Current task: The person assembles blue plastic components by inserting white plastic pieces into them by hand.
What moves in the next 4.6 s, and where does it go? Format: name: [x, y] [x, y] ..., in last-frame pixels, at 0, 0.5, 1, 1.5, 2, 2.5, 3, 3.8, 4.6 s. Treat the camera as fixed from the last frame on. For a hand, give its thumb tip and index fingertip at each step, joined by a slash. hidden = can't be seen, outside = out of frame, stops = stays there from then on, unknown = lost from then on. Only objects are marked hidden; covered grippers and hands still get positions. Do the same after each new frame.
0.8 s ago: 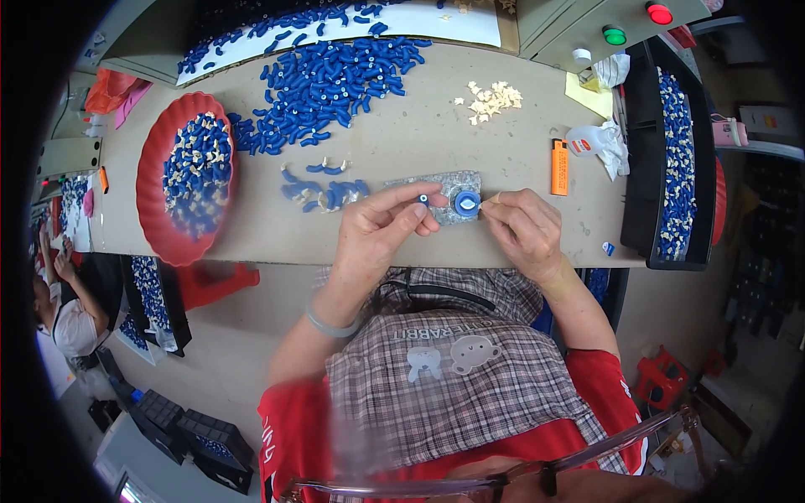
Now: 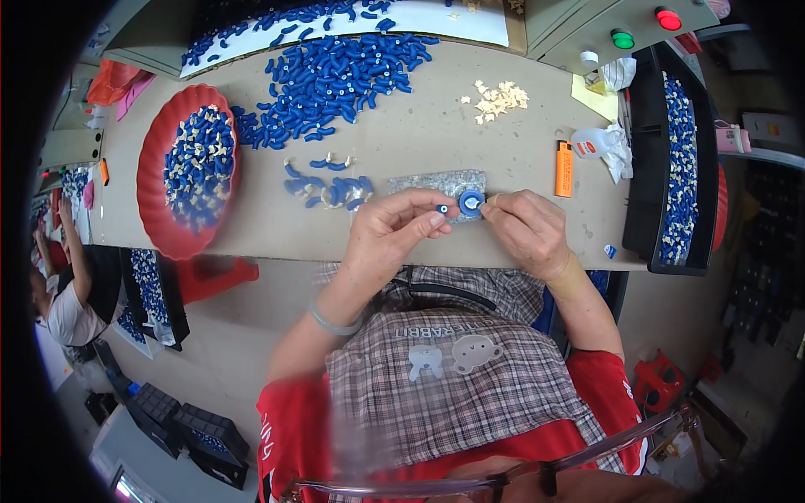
blue curved plastic component: [443, 209] [458, 215] [461, 220] [460, 221] [399, 192] hidden hidden hidden hidden
small white plastic piece: [481, 205] [483, 213] [469, 217] [440, 205] [411, 194] hidden hidden hidden hidden
small white plastic piece: hidden hidden hidden hidden hidden hidden [493, 155] [479, 187] [488, 198]
left hand: [441, 215]/[448, 202] [457, 222]/[463, 211] [459, 225]/[466, 212] [457, 225]/[464, 213] [398, 199]/[409, 186] [328, 166]/[344, 146] [395, 91]/[407, 85] [472, 189]/[473, 181] [449, 195]/[462, 181]
right hand: [491, 217]/[490, 209] [489, 217]/[492, 208] [477, 220]/[481, 213] [472, 227]/[475, 218] [488, 179]/[484, 165] [487, 121]/[490, 116] [495, 154]/[488, 144] [485, 195]/[476, 176] [493, 202]/[492, 191]

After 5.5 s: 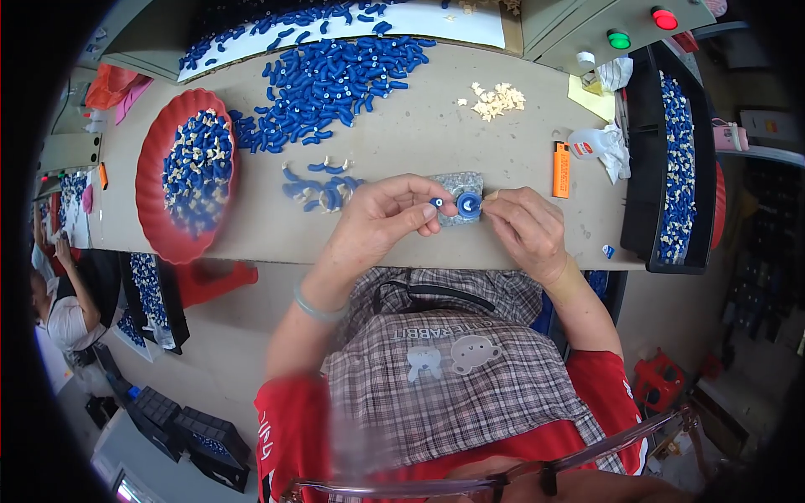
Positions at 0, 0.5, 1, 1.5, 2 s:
blue curved plastic component: [436, 202] [439, 206] [451, 209] [464, 217] [463, 219]
left hand: [435, 209]/[448, 197] [435, 211]/[449, 201] [447, 217]/[458, 201] [460, 222]/[468, 209] [463, 226]/[467, 212]
right hand: [490, 212]/[491, 203] [490, 218]/[488, 210] [497, 207]/[498, 204] [482, 217]/[487, 212] [480, 225]/[483, 218]

